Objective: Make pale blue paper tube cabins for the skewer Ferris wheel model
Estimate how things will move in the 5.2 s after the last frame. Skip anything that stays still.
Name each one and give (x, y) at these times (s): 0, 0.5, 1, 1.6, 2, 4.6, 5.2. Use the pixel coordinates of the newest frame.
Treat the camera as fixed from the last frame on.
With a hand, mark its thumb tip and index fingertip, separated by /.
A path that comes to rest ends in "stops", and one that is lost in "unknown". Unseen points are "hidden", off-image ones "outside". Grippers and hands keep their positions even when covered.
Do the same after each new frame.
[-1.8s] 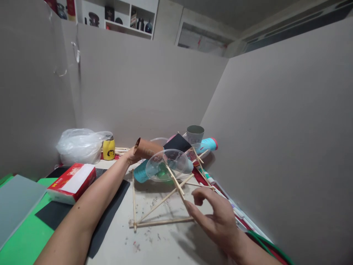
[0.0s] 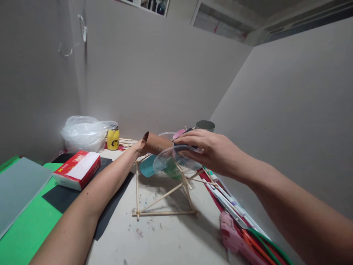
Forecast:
skewer Ferris wheel model with clear discs and brown, black, blue and green tube cabins: (168, 169) (172, 168) (171, 169) (171, 169) (171, 169) (182, 167) (175, 167)
left hand: (164, 140)/(167, 141) (157, 134)/(162, 138) (144, 135)/(145, 138) (140, 139)/(141, 141) (131, 133)/(131, 135) (152, 215)/(150, 207) (146, 216)/(145, 208)
right hand: (181, 151)/(173, 148) (219, 170)/(212, 168) (208, 167)/(204, 163) (231, 225)/(222, 203) unknown

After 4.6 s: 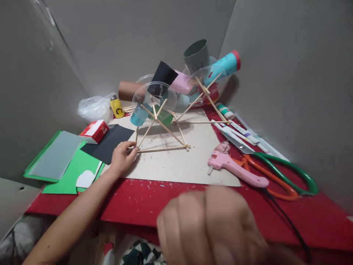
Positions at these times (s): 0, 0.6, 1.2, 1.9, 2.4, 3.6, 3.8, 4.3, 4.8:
skewer Ferris wheel model with clear discs and brown, black, blue and green tube cabins: (156, 110) (152, 113) (148, 115) (150, 114) hidden (151, 115) stops

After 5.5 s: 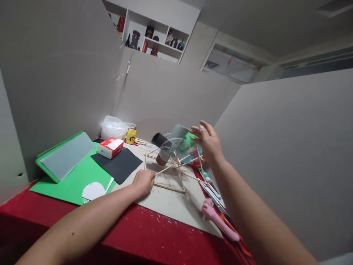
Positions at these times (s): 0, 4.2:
left hand: (153, 178)/(154, 182) (157, 179)/(158, 173)

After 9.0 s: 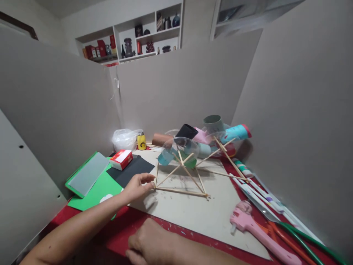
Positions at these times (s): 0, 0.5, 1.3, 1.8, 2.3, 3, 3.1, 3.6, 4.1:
left hand: (154, 185)/(156, 180) (148, 179)/(151, 178) (150, 173)/(151, 174) (150, 174)/(152, 175) (148, 175)/(150, 176) (157, 167)/(157, 165) (159, 165)/(158, 163) (161, 163)/(161, 160) (161, 162)/(164, 158)
right hand: (128, 257)/(136, 253) (130, 255)/(137, 253) (142, 248)/(156, 251) (214, 166)/(224, 176) (214, 173)/(215, 177) (198, 173)/(196, 170) (200, 173)/(197, 170) (200, 173)/(196, 168) (198, 173)/(195, 172)

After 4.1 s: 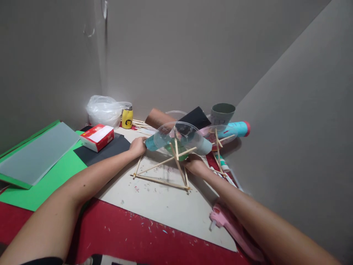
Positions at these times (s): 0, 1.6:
skewer Ferris wheel model with clear discs and brown, black, blue and green tube cabins: (174, 146) (169, 121)
left hand: (147, 146)/(150, 142) (142, 128)/(141, 127)
right hand: (183, 162)/(180, 160) (179, 144)/(177, 143)

